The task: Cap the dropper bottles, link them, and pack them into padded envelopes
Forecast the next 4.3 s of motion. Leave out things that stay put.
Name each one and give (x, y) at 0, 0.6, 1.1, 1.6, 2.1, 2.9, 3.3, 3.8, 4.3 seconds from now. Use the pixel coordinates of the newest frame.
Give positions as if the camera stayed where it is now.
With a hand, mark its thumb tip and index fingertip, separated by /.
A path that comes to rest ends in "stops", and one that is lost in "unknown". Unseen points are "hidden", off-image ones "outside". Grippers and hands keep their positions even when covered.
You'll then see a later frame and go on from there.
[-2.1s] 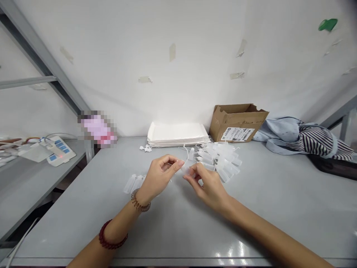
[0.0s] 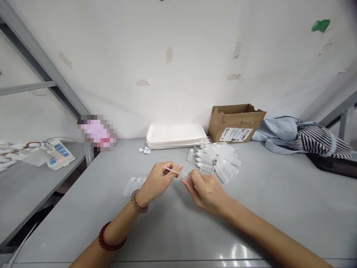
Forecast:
translucent dropper bottle: (186, 177) (187, 174) (218, 143) (213, 151) hidden hidden hidden hidden hidden
translucent dropper bottle: (155, 191) (155, 191) (155, 191) (155, 191) (155, 191) (155, 191) (183, 178) (188, 178) (192, 174)
small white bottle cap: (180, 172) (181, 172) (211, 136) hidden hidden hidden hidden hidden hidden
small white bottle cap: hidden hidden hidden hidden hidden (153, 153) (170, 160) (181, 171) (182, 173)
left hand: (183, 165)/(171, 179) (185, 168)/(183, 176) (143, 156)/(151, 151) (145, 158)/(152, 154) (150, 159)/(157, 154) (157, 154)/(160, 153) (173, 161)/(173, 159) (181, 170)/(183, 168) (184, 167)/(186, 174)
right hand: (186, 181)/(193, 189) (188, 167)/(200, 175) (216, 147)/(216, 150) (209, 151)/(216, 148) (200, 155)/(212, 145) (153, 203)/(154, 181) (184, 188)/(179, 170) (192, 191)/(185, 172) (199, 174)/(187, 170)

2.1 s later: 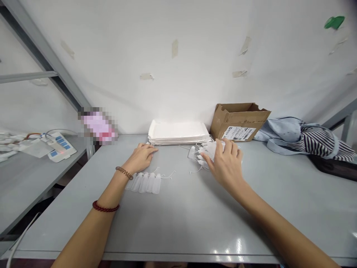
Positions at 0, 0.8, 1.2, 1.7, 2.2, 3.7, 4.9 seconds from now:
translucent dropper bottle: (157, 185) (158, 185) (186, 175) (191, 175) (196, 171) (194, 172) (193, 170)
small white bottle cap: hidden (155, 149) (173, 156) (183, 167) (184, 169) stops
left hand: (152, 155)/(158, 150) (159, 150)/(161, 149) (175, 157)/(175, 155) (184, 166)/(185, 164) (187, 164)/(189, 170) (187, 168)/(188, 168) (188, 167)/(186, 176)
right hand: (203, 153)/(214, 143) (154, 198)/(155, 176) (186, 184)/(181, 166) (194, 187)/(188, 168) (203, 170)/(190, 167) (195, 164)/(200, 183) (198, 164)/(200, 174)

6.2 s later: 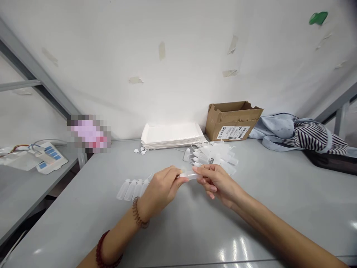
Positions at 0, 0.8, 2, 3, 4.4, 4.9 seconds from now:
translucent dropper bottle: (191, 175) (188, 173) (201, 163) hidden hidden hidden
translucent dropper bottle: (144, 188) (144, 188) (144, 188) (145, 189) (180, 182) (181, 180)
small white bottle cap: hidden hidden hidden (144, 151) (175, 165) (178, 167)
left hand: (186, 176)/(183, 181) (182, 172)/(182, 175) (145, 154)/(145, 154) (147, 150)/(147, 153) (176, 161)/(177, 169) (177, 162)/(179, 168)
right hand: (193, 168)/(204, 178) (192, 170)/(196, 174) (199, 167)/(200, 168) (138, 208)/(145, 181) (178, 193)/(174, 172) (180, 189)/(176, 173)

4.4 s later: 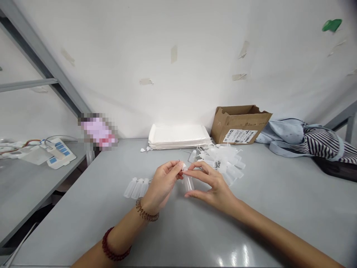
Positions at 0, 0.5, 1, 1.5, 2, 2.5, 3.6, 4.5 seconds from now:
translucent dropper bottle: (189, 183) (190, 181) (189, 173) (192, 173) (191, 174) (192, 175) (194, 173) (201, 163)
small white bottle cap: (184, 166) (186, 168) (182, 164) (184, 166) (183, 168) (183, 169) (187, 173) (193, 163)
left hand: (185, 162)/(186, 170) (186, 163)/(187, 169) (181, 162)/(181, 160) (183, 165)/(183, 164) (185, 167)/(184, 166) (186, 172)/(184, 162) (190, 172)/(189, 177) (186, 165)/(187, 168)
right hand: (187, 194)/(182, 173) (189, 191)/(185, 174) (196, 184)/(193, 173) (197, 172)/(195, 182) (195, 174)/(193, 184) (197, 171)/(198, 185) (200, 167)/(201, 182) (204, 163)/(201, 164)

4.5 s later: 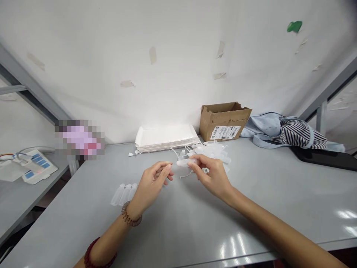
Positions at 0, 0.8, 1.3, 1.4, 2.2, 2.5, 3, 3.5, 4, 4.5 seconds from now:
translucent dropper bottle: (189, 162) (198, 158) hidden hidden hidden hidden hidden hidden hidden hidden
translucent dropper bottle: (132, 193) (132, 193) (132, 193) (132, 193) (132, 193) (134, 194) (176, 186) (179, 189) (178, 186) (181, 179)
small white bottle cap: (131, 154) (131, 155) (129, 158) (129, 159) (129, 163) (128, 164) (161, 167) (173, 174) (170, 175) (170, 173)
left hand: (172, 165)/(174, 169) (128, 154)/(130, 154) (130, 159)/(135, 156) (129, 161)/(134, 159) (133, 161)/(132, 158) (133, 160)/(133, 158) (160, 163)/(163, 161) (174, 171)/(175, 172) (172, 171)/(172, 173) (171, 171)/(170, 165)
right hand: (189, 162)/(187, 163) (198, 158)/(200, 158) (186, 173)/(188, 172) (180, 180)/(183, 180) (122, 216)/(134, 186) (126, 212)/(131, 186) (171, 196)/(168, 173) (178, 202)/(177, 178) (180, 199)/(177, 181) (183, 183)/(178, 182)

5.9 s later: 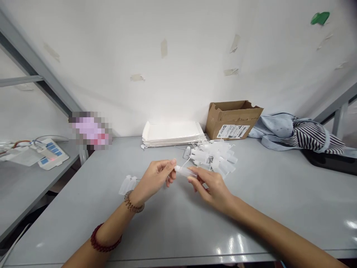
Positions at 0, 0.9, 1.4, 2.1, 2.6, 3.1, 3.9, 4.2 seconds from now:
translucent dropper bottle: (187, 173) (187, 173) (190, 172) (227, 143) (233, 145) hidden hidden hidden
translucent dropper bottle: (131, 186) (131, 186) (131, 186) (131, 186) (131, 186) (131, 186) (133, 185) (151, 172)
small white bottle cap: (143, 147) (143, 147) (143, 147) (143, 147) (143, 147) (134, 155) stops
left hand: (177, 161)/(177, 177) (182, 168)/(179, 184) (183, 172)/(187, 171) (138, 149)/(140, 148) (139, 154)/(147, 147) (138, 154)/(137, 151) (138, 153)/(137, 150) (142, 154)/(140, 155)
right hand: (190, 178)/(186, 177) (193, 176)/(186, 172) (194, 165)/(198, 183) (224, 143)/(219, 140) (228, 141)/(226, 137) (179, 175)/(174, 168) (123, 196)/(135, 177) (147, 183)/(148, 163)

